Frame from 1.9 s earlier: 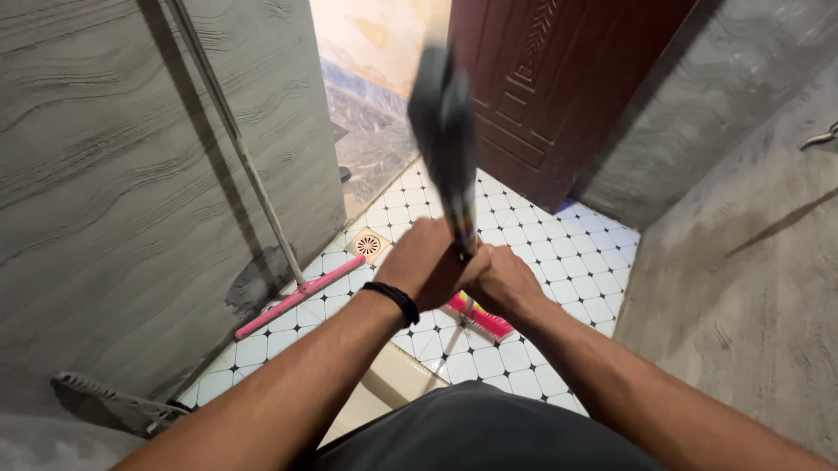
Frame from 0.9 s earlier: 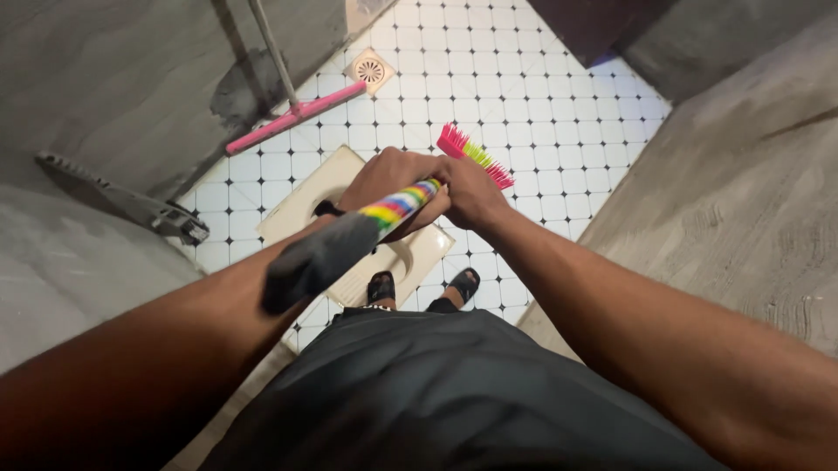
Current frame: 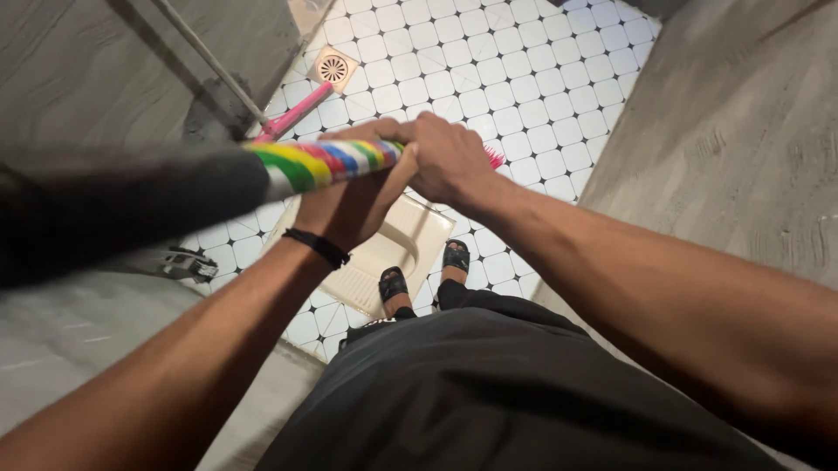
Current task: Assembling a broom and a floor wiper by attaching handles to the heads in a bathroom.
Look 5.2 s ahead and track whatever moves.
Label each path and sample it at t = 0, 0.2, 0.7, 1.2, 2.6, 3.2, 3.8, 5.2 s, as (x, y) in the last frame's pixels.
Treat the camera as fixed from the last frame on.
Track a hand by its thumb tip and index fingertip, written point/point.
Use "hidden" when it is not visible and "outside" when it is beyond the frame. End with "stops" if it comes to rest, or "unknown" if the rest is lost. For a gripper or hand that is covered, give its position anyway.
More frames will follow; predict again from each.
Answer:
pink broom with multicolored striped handle: (373, 156) (382, 138) (402, 193) (400, 196) (360, 198) (378, 184) (345, 131) (377, 137)
left hand: (422, 155)/(418, 150) (428, 142)/(426, 138) (437, 186)/(436, 177) (438, 199)/(433, 184) (407, 206)/(399, 209) (419, 192)/(414, 187) (395, 170)/(388, 162) (420, 163)/(415, 158)
right hand: (384, 163)/(390, 146) (401, 156)/(392, 129) (436, 225)/(431, 175) (436, 227)/(426, 177) (399, 216)/(421, 203) (407, 190)/(418, 186) (397, 194)/(411, 185) (399, 174)/(410, 156)

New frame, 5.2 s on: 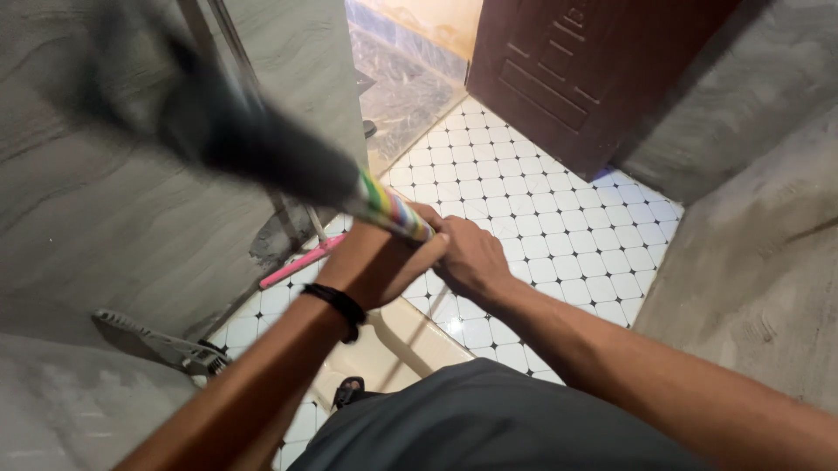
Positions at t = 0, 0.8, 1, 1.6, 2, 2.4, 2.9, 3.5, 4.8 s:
pink broom with multicolored striped handle: (409, 224) (406, 244) (403, 236) (383, 225) (404, 211) (361, 158) (287, 155) (182, 178) (398, 280)
left hand: (442, 244)/(438, 241) (432, 259)/(425, 261) (431, 246)/(426, 245) (407, 226)/(399, 230) (421, 226)/(402, 237) (385, 173)/(364, 163) (284, 73)/(286, 72) (184, 153)/(194, 141) (313, 97)/(280, 92)
right hand: (423, 255)/(433, 241) (429, 276)/(436, 266) (429, 264)/(429, 250) (410, 269)/(424, 244) (409, 263)/(422, 244) (387, 227)/(383, 200) (300, 203)/(297, 164) (307, 265)/(296, 230) (356, 269)/(356, 251)

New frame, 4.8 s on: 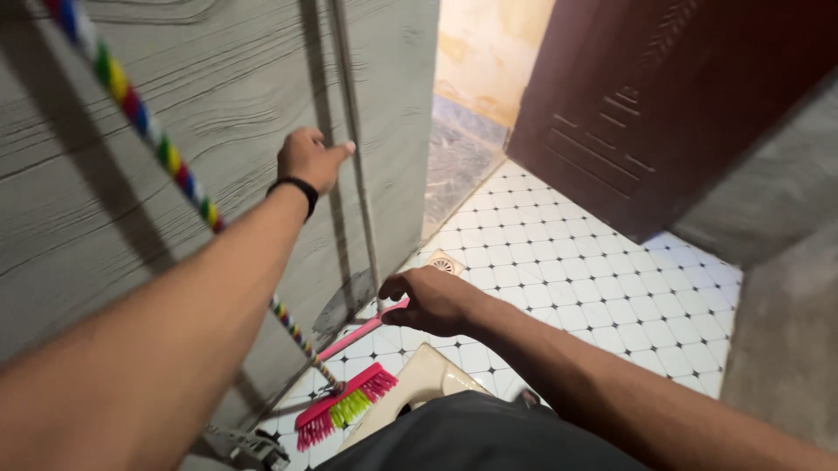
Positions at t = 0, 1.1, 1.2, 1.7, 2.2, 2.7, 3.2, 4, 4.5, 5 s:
pink floor wiper with metal handle: (359, 170) (456, 155) (508, 124) outside outside outside outside outside outside outside
left hand: (353, 149)/(322, 143) (400, 71)/(379, 74) (455, 54)/(434, 58) outside outside outside outside outside outside outside
right hand: (388, 319)/(388, 299) (531, 229)/(522, 218) (550, 208)/(543, 198) (691, 101)/(708, 76) outside outside outside outside outside outside

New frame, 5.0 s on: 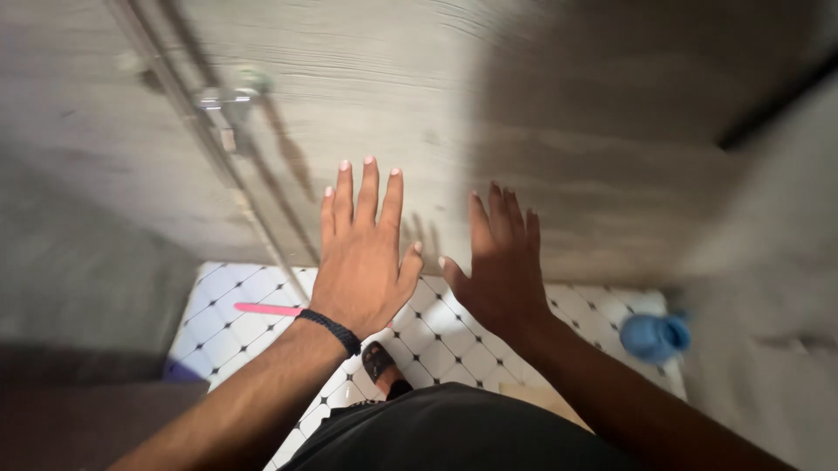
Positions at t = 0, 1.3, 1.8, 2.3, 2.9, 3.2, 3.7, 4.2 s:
left hand: (415, 248)/(389, 170) outside outside unknown
right hand: (448, 262)/(477, 193) outside outside unknown

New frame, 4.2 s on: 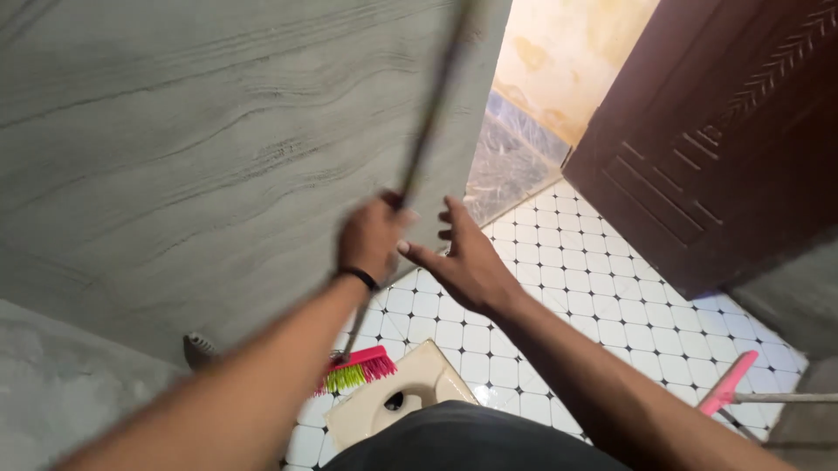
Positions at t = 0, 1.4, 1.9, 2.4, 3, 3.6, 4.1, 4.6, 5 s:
pink broom with multicolored striped handle: (399, 209) (555, 240) (523, 280) (551, 283) (545, 252) (530, 253) (492, 255) (492, 237) (452, 293)
left hand: (413, 211)/(402, 205) (577, 282)/(553, 253) (578, 303)/(560, 307) (609, 310)/(582, 307) (599, 303)/(568, 296) (576, 295)/(546, 294) (531, 294)/(505, 296) (537, 267)/(507, 274) (497, 316)/(484, 308)
right hand: (405, 247)/(441, 206) (552, 264)/(575, 266) (534, 316)/(528, 283) (562, 311)/(554, 300) (522, 322)/(529, 310) (526, 294)/(528, 297) (484, 315)/(496, 308) (484, 289)/(496, 280) (466, 320)/(475, 298)

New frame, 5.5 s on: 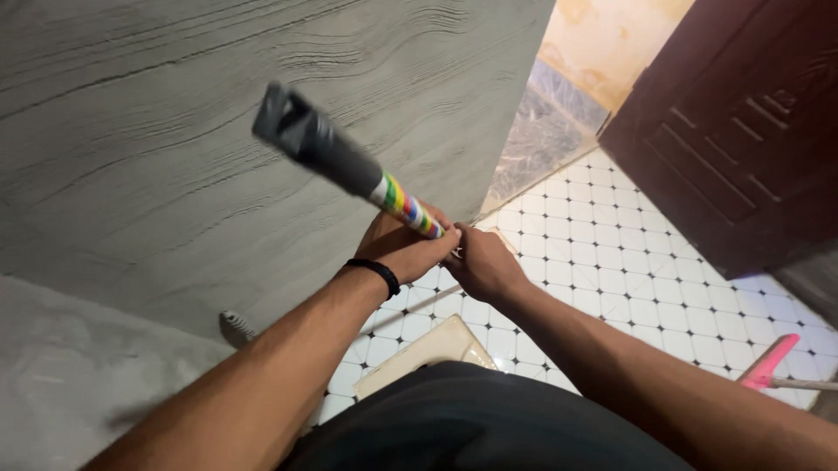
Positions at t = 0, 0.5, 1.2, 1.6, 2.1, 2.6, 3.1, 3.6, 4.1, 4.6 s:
pink broom with multicolored striped handle: (426, 224) (453, 195) (508, 251) (551, 223) (650, 189) (648, 237) (648, 260) (689, 241) (783, 225) (738, 261)
left hand: (456, 238)/(446, 239) (480, 210)/(462, 221) (538, 265)/(528, 253) (568, 248)/(533, 254) (680, 214)/(623, 215) (685, 266)/(636, 272) (681, 279)/(626, 271) (706, 279)/(653, 265) (832, 253)/(760, 252) (777, 294)/(713, 288)
right hand: (438, 256)/(449, 240) (456, 246)/(467, 236) (514, 266)/(512, 244) (509, 263)/(526, 266) (589, 225)/(582, 241) (629, 262)/(617, 276) (580, 295)/(585, 290) (603, 287)/(602, 289) (683, 282)/(687, 282) (676, 317)/(681, 320)

